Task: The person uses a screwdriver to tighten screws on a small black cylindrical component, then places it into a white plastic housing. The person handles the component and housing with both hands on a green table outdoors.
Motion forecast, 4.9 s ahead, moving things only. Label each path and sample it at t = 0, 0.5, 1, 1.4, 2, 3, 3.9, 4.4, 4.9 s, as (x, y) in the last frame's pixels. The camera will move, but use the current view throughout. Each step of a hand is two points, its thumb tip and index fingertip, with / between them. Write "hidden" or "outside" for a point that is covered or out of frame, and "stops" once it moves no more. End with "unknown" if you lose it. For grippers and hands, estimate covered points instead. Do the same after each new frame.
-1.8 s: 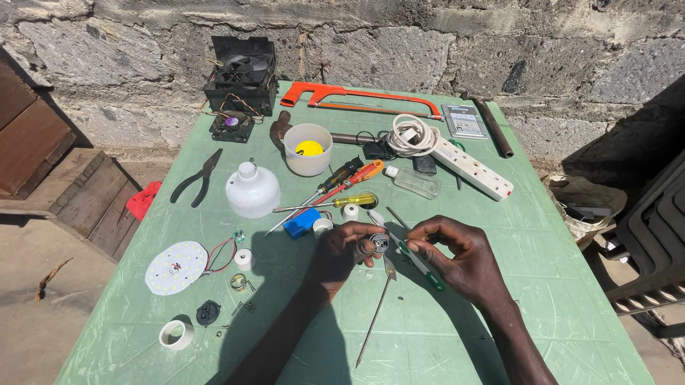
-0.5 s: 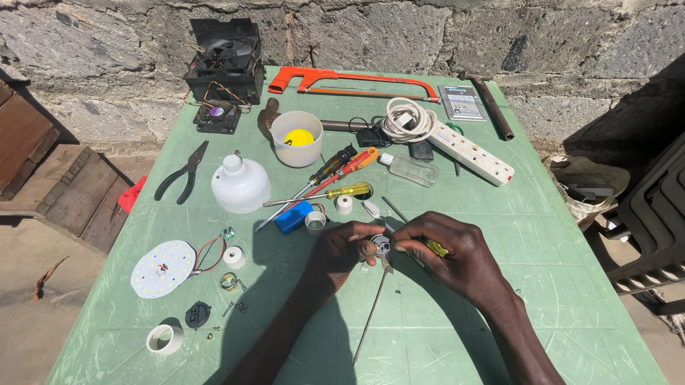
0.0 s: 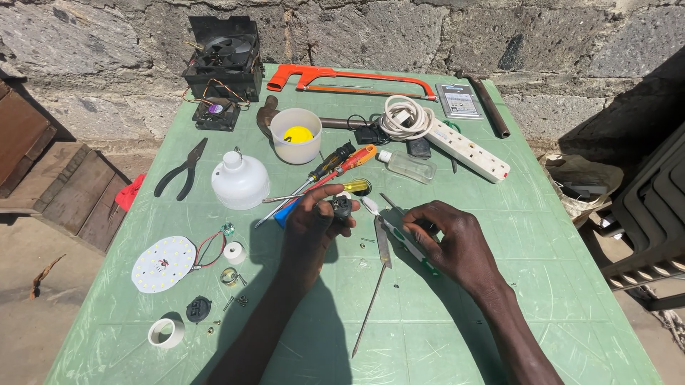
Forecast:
small black cylindrical socket component: (341, 207) (358, 215) (355, 219) (362, 224) (373, 234) (374, 234) (375, 231) (348, 214) (358, 219)
left hand: (324, 204)/(341, 188) (344, 205)/(360, 197) (341, 206)/(361, 200) (350, 211)/(367, 206) (363, 218)/(376, 214) (361, 220)/(377, 218) (376, 233)/(381, 216) (352, 216)/(351, 197) (370, 231)/(361, 203)
right hand: (405, 227)/(402, 218) (375, 240)/(374, 236) (380, 249)/(380, 242) (395, 239)/(390, 233) (393, 233)/(386, 227) (393, 241)/(383, 240) (396, 237)/(383, 216) (383, 243)/(374, 234) (398, 235)/(391, 224)

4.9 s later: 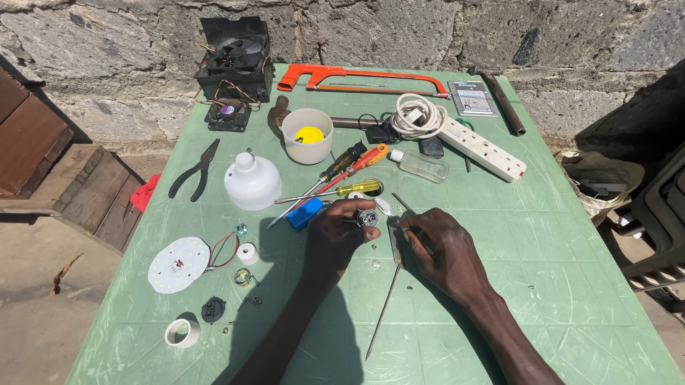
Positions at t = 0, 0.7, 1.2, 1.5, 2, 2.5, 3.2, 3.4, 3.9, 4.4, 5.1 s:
small black cylindrical socket component: (367, 218) (369, 216) (367, 216) (375, 222) (383, 231) (387, 233) stops
left hand: (380, 230)/(370, 203) (376, 221)/(374, 201) (379, 226)/(373, 200) (388, 231)/(381, 201) (395, 241)/(391, 215) (397, 242)/(392, 216) (399, 241)/(395, 216) (399, 243)/(393, 216) (398, 245)/(391, 221) (397, 250)/(393, 224) (393, 240)/(390, 220)
right hand: (408, 235)/(401, 224) (401, 238)/(394, 230) (379, 254)/(375, 247) (411, 236)/(405, 224) (417, 221)/(413, 208) (412, 224)/(407, 215) (417, 221)/(413, 210) (407, 225)/(403, 216) (401, 235)/(395, 227) (404, 233)/(390, 229) (402, 252)/(397, 230)

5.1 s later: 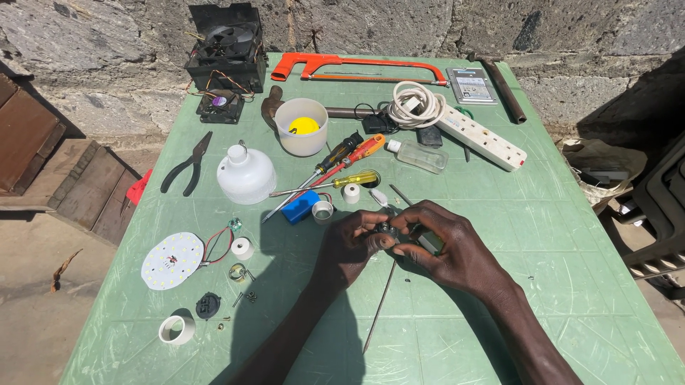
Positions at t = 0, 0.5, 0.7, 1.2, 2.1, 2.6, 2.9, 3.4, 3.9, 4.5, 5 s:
small black cylindrical socket component: (384, 230) (390, 230) (389, 231) (386, 233) (367, 215) (367, 216) (367, 218) (385, 229) (387, 233) (392, 235) (392, 238)
left hand: (390, 234)/(387, 214) (399, 252)/(394, 210) (398, 251)/(394, 213) (398, 256)/(392, 218) (376, 227)/(369, 204) (375, 226)/(370, 202) (376, 226)/(373, 205) (393, 242)/(390, 217) (396, 245)/(396, 220) (397, 248)/(400, 225) (396, 249)/(403, 223)
right hand: (399, 247)/(393, 225) (400, 248)/(399, 216) (401, 247)/(401, 212) (400, 248)/(400, 214) (441, 210)/(440, 197) (413, 242)/(407, 240) (416, 224)/(412, 220) (406, 231)/(402, 217) (401, 232)/(398, 223) (407, 235)/(411, 213) (405, 237)/(412, 215)

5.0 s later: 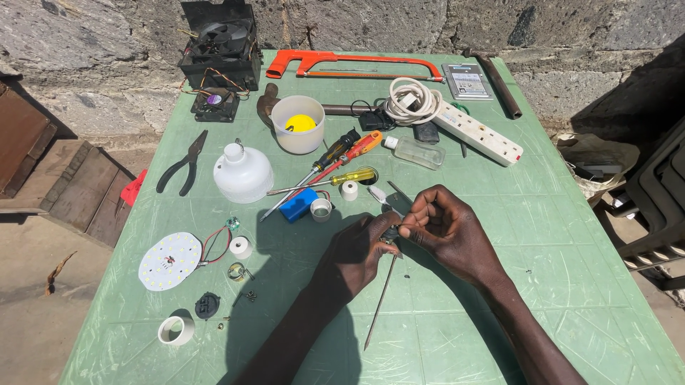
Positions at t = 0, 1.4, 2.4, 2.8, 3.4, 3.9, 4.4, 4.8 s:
right hand: (402, 233)/(409, 211) (395, 229)/(405, 224) (395, 228)/(407, 225) stops

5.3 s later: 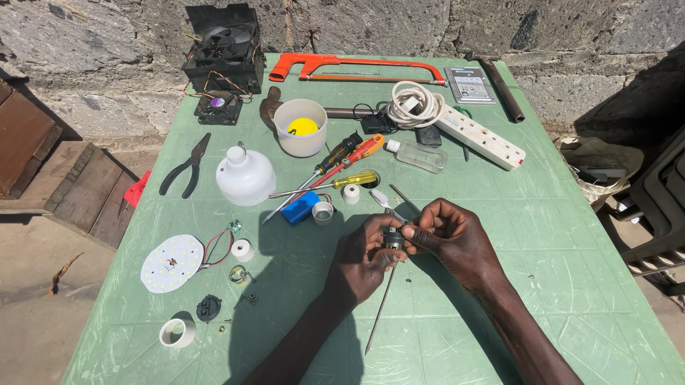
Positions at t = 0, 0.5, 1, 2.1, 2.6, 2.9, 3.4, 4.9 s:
small black cylindrical socket component: (393, 237) (393, 235) (382, 226) (357, 189) (359, 190) (359, 190) (360, 191) (362, 199)
yellow-handled screwdriver: (408, 201) (408, 201) (443, 233) (440, 163) (438, 168) (433, 167) (430, 168) (441, 193)
left hand: (403, 247)/(400, 222) (403, 248)/(399, 223) (394, 236)/(387, 214) (370, 196)/(361, 180) (369, 197)/(362, 179) (369, 197)/(363, 179) (375, 199)/(364, 180) (362, 205)/(373, 189)
right hand: (402, 233)/(416, 228) (406, 228)/(419, 226) (445, 235)/(457, 231) (472, 142)/(481, 149) (478, 150)/(481, 162) (467, 147)/(470, 159) (463, 147)/(467, 159) (447, 196)/(459, 195)

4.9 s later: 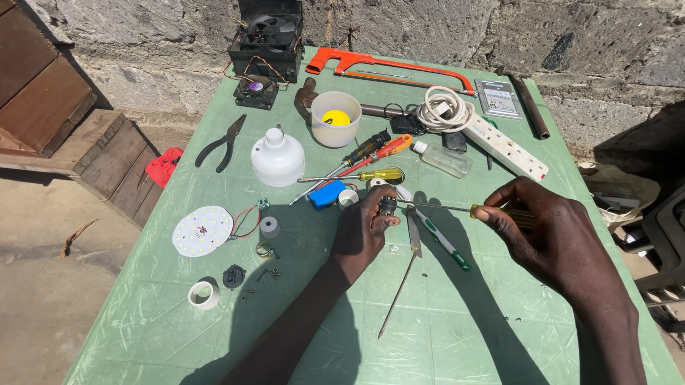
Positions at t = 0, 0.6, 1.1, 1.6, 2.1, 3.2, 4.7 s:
small black cylindrical socket component: (387, 206) (390, 205) (395, 208) (395, 208) (394, 206) (382, 194) (380, 189)
yellow-handled screwdriver: (473, 211) (467, 246) (466, 253) (468, 249) (466, 249) (471, 196) (462, 203)
left hand: (389, 213)/(398, 198) (383, 223)/(397, 195) (381, 225)/(405, 198) (385, 224)/(405, 200) (381, 224)/(404, 198) (368, 212)/(389, 180) (380, 199)/(383, 176)
right hand: (478, 214)/(489, 214) (482, 241)/(472, 271) (487, 251)/(477, 291) (496, 247)/(498, 284) (494, 256)/(492, 281) (517, 187)/(515, 217) (486, 222)/(502, 205)

